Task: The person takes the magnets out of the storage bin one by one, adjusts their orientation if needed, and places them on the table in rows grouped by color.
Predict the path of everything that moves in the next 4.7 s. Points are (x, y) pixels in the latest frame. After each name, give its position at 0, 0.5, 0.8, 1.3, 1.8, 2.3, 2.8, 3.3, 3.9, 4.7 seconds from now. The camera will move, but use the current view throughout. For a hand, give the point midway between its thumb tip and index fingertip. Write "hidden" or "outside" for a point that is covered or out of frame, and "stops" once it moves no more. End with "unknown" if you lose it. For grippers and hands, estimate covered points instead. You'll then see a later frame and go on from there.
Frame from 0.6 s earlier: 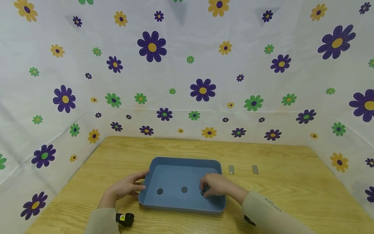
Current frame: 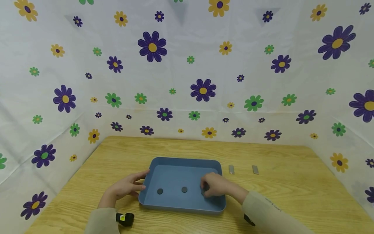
dark round magnet: (204, 192) (202, 182) (204, 177) (216, 174) (228, 175) (230, 180) (230, 186) stops
right hand: (205, 190) (204, 181) (204, 177) (217, 175) (227, 174) (230, 179) (231, 185) (232, 186) (231, 185) (221, 177)

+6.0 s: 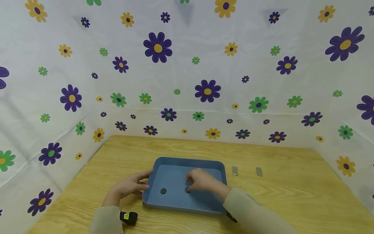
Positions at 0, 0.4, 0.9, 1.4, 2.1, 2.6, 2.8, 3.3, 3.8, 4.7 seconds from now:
dark round magnet: (188, 190) (188, 190) (187, 190) (188, 190) (193, 185) (197, 179) (201, 177) (216, 174) (237, 176) (250, 186)
right hand: (188, 185) (188, 188) (189, 189) (189, 189) (195, 184) (198, 179) (201, 177) (216, 174) (237, 175) (250, 185)

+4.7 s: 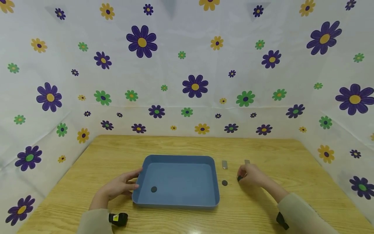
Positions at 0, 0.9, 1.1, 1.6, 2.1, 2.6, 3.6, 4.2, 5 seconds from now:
right hand: (239, 178) (239, 179) (239, 179) (240, 176) (230, 170) (210, 168) (168, 172) (155, 177) (151, 183)

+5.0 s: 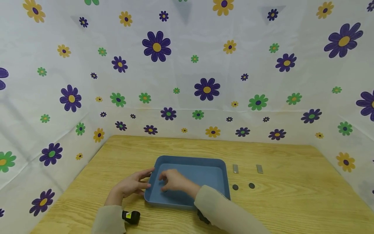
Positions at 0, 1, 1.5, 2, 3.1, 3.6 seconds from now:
dark round magnet: (164, 190) (164, 189) (164, 189) (165, 183) (225, 171) (260, 177)
right hand: (162, 183) (165, 189) (167, 187) (167, 182) (224, 171) (258, 176)

